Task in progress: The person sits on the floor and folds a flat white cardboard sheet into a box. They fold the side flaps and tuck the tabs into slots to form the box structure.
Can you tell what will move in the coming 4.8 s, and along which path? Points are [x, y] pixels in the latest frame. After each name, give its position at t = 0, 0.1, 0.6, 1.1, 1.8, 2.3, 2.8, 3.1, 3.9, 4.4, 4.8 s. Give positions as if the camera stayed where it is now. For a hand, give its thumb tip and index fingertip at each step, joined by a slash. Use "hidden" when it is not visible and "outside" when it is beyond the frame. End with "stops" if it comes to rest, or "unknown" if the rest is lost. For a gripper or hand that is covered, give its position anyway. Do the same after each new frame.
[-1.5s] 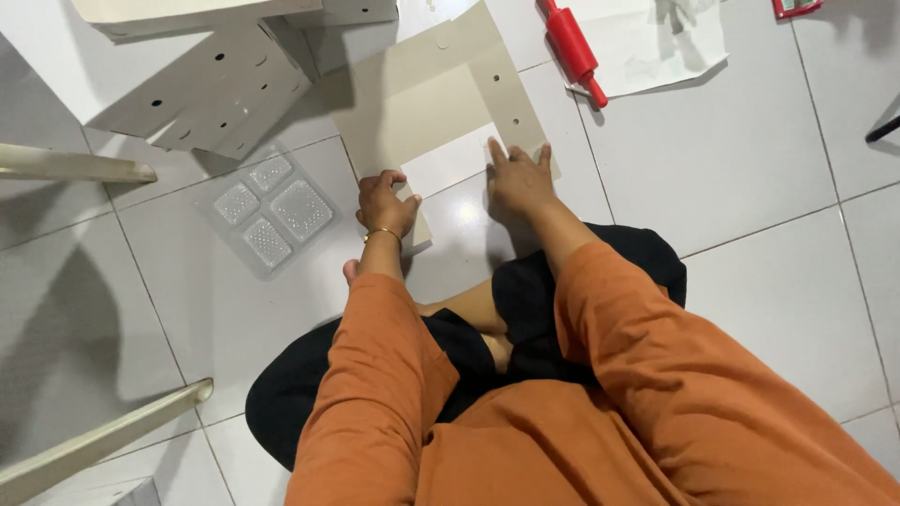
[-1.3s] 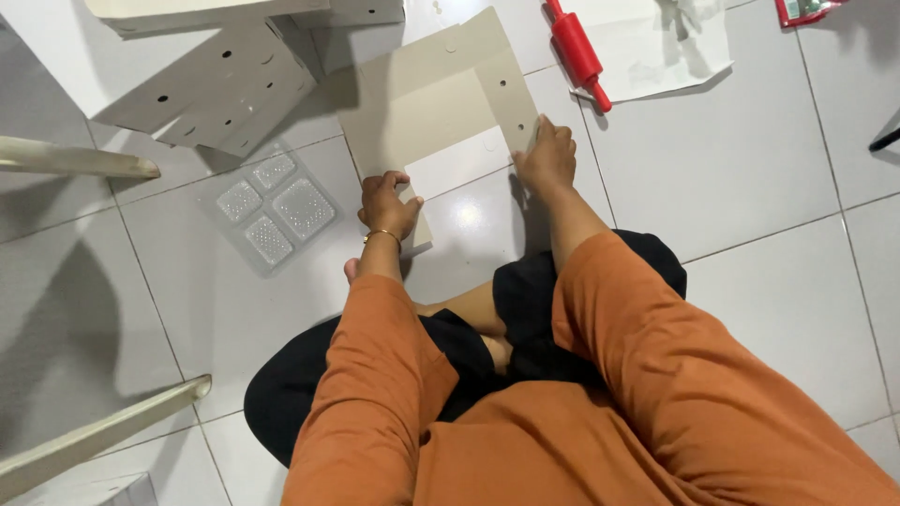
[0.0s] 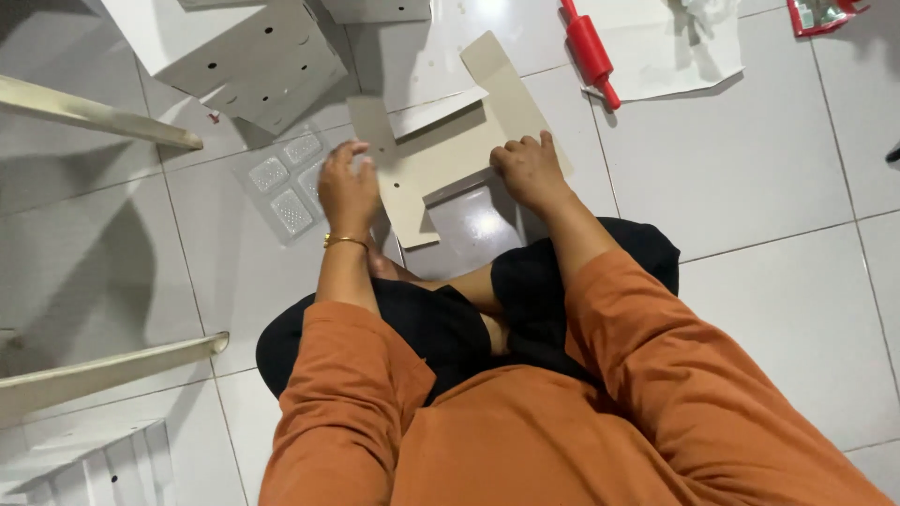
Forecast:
white cardboard box blank: [453, 152] [450, 142] [467, 121] [465, 114] [458, 112] stops
left hand: [365, 163]/[368, 150] [433, 181]/[423, 157] [455, 190]/[456, 154] [454, 200]/[453, 164] [459, 199]/[452, 164] [447, 199]/[441, 167] [436, 197]/[440, 167] [432, 198]/[433, 169] stops
right hand: [496, 164]/[499, 166] [492, 163]/[490, 163] [496, 155]/[503, 138] [451, 183]/[447, 164] [473, 188]/[469, 147] [507, 172]/[504, 141] [468, 190]/[464, 164] [505, 181]/[504, 154] [481, 188]/[474, 160] [459, 184]/[450, 161] [476, 191]/[467, 161]

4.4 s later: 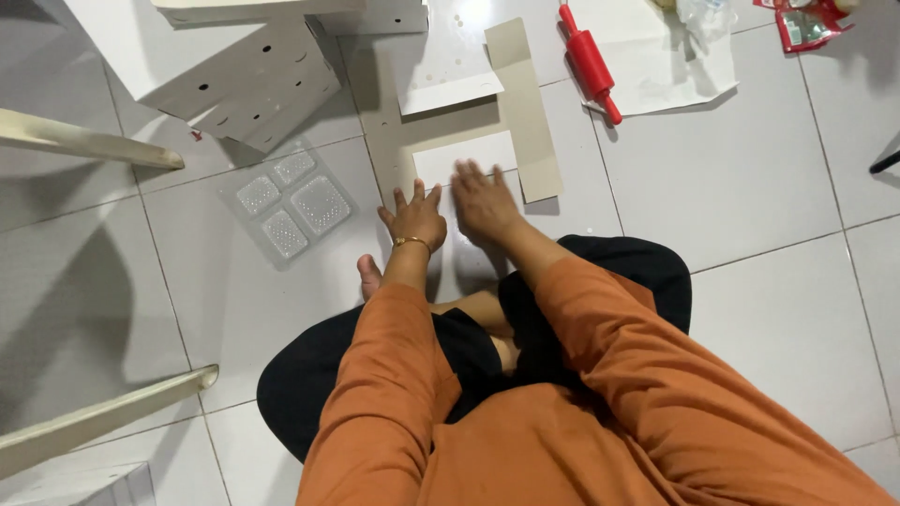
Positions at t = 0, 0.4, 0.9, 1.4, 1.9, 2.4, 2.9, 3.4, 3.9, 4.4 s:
white cardboard box blank: [456, 126] [459, 126] [456, 125] [475, 120] [486, 151] [484, 215] [489, 258] [509, 257] [496, 199] [499, 219]
left hand: [433, 219]/[437, 188] [430, 218]/[436, 189] [428, 218]/[434, 189] [514, 175]/[480, 140] [468, 193]/[481, 168] [436, 219]/[430, 176] [480, 211]/[481, 214] [484, 222]/[419, 149] [475, 182]/[483, 156] [489, 173]/[496, 155]
right hand: [463, 203]/[452, 179] [480, 210]/[469, 178] [522, 169]/[546, 147] [529, 163]/[529, 163] [493, 212]/[530, 144] [510, 185]/[509, 184] [483, 218]/[486, 222] [509, 228]/[502, 221] [523, 196]/[535, 127] [498, 198]/[518, 208]

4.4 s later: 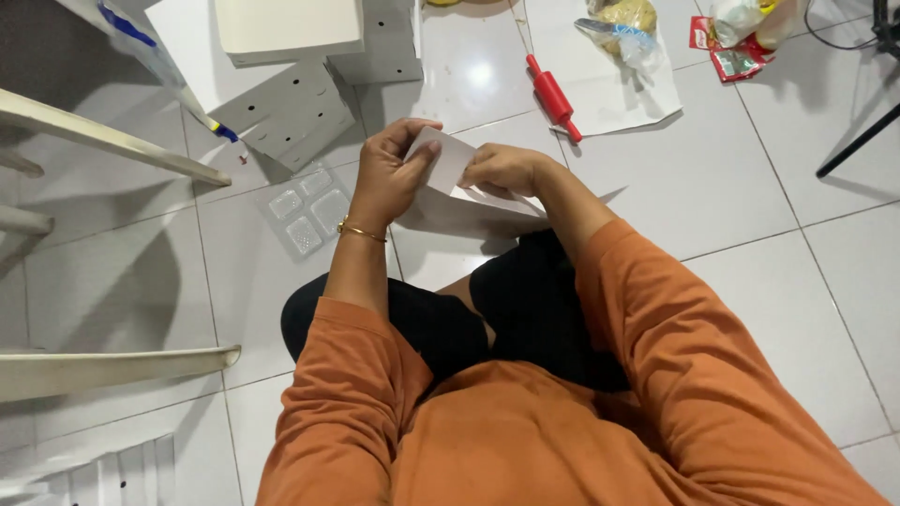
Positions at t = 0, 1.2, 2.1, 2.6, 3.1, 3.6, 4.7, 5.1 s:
white cardboard box blank: [457, 190] [440, 155] [442, 154] [445, 151] [441, 150] [441, 148] [446, 143] [446, 140]
left hand: [439, 144]/[442, 130] [420, 164]/[438, 145] [427, 167]/[434, 133] [428, 169]/[429, 124] [433, 173]/[432, 123] [433, 173]/[428, 117] [430, 177]/[420, 121] [429, 177]/[419, 121]
right hand: [462, 182]/[478, 189] [444, 158]/[445, 165] [446, 161]/[447, 165] [452, 160]/[451, 164] [452, 159]/[451, 164] [448, 158]/[447, 163] stops

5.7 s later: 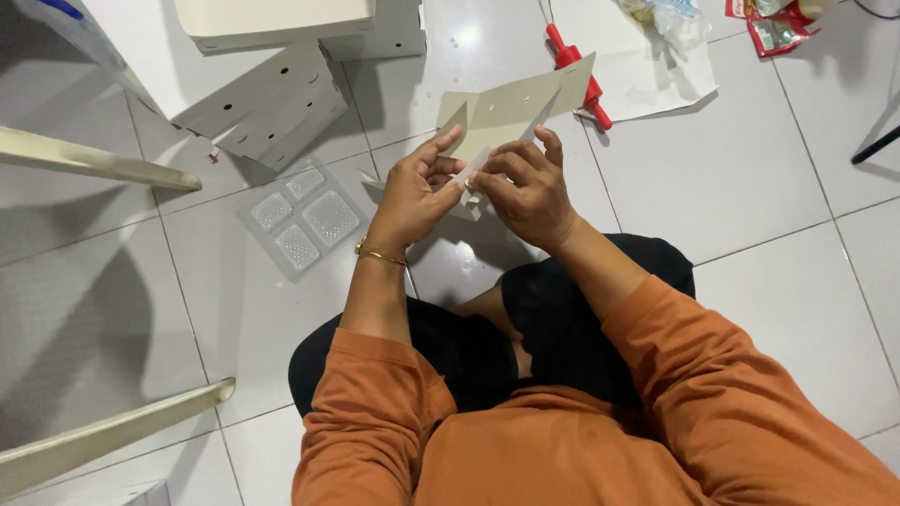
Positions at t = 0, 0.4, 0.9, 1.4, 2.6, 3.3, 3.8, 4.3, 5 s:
white cardboard box blank: [481, 148] [478, 145] [476, 155] [477, 163] [486, 185] [486, 185] [501, 184] [534, 193] [488, 169]
left hand: [460, 185]/[457, 124] [463, 186]/[458, 114] [455, 186]/[448, 109] [453, 195]/[446, 120] [471, 183]/[464, 123] [470, 172]/[463, 125] [478, 164]/[474, 119] [504, 184]/[497, 107] [413, 217]/[411, 200]
right hand: [470, 176]/[476, 183] [470, 171]/[477, 177] [470, 176]/[469, 180] [477, 167]/[481, 175] [476, 167]/[483, 170] [466, 162]/[475, 160] [489, 173]/[475, 143] [506, 166]/[491, 143] [649, 109]/[643, 10]

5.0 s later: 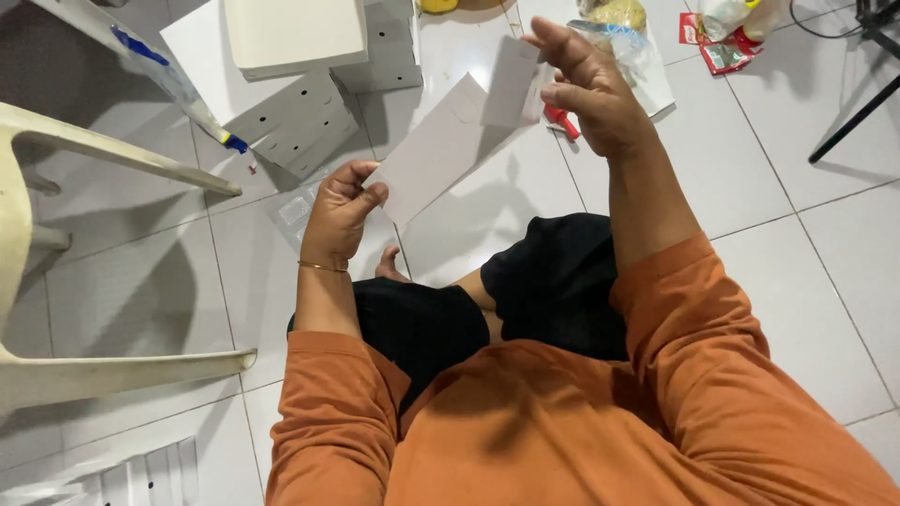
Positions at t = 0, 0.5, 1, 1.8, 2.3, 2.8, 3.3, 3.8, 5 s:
white cardboard box blank: [443, 148] [464, 185] [463, 179] [434, 140] [435, 162] stops
left hand: [386, 183]/[386, 173] [437, 177]/[438, 150] [440, 167]/[427, 156] [409, 137]/[411, 140] [410, 150]/[423, 150] [440, 150]/[431, 167] [441, 154]/[437, 161] [439, 152]/[439, 152] [438, 151]/[436, 154]
right hand: [549, 93]/[537, 25] [473, 112]/[488, 117] [490, 88]/[505, 102] [440, 160]/[455, 140] [459, 142]/[460, 144] [456, 141]/[456, 121] [445, 139]/[454, 118] stops

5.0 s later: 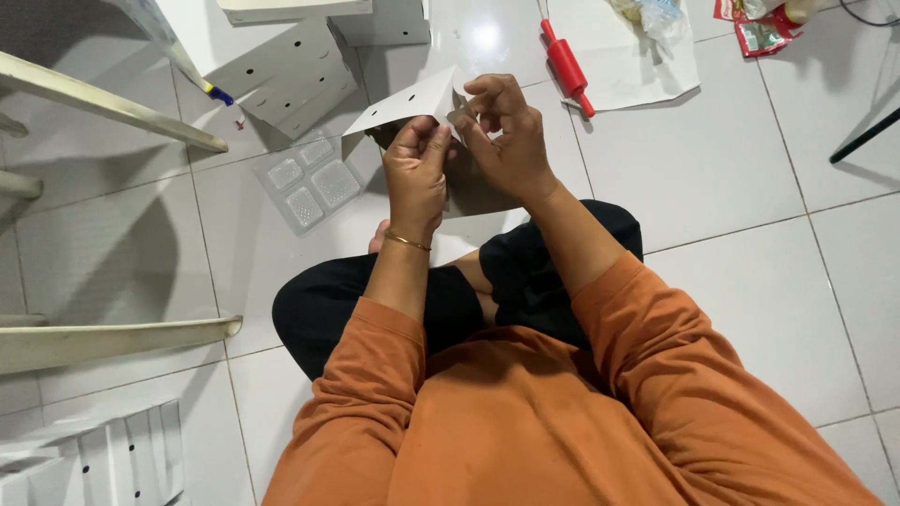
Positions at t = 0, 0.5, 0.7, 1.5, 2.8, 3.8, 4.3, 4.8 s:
white cardboard box blank: [443, 143] [445, 146] [442, 148] [443, 145] [431, 131] [451, 136] [483, 139] [453, 124]
left hand: [446, 128]/[443, 131] [445, 131]/[446, 118] [442, 134]/[441, 131] [449, 131]/[441, 126] [443, 128]/[429, 122] [460, 134]/[453, 139] [477, 140]/[481, 136] [501, 203]/[497, 224]
right hand: [459, 116]/[470, 93] [462, 116]/[475, 91] [458, 119]/[470, 95] [465, 119]/[476, 94] [454, 136]/[453, 126] [484, 127]/[483, 123] [549, 89]/[535, 71] [535, 102]/[539, 46]

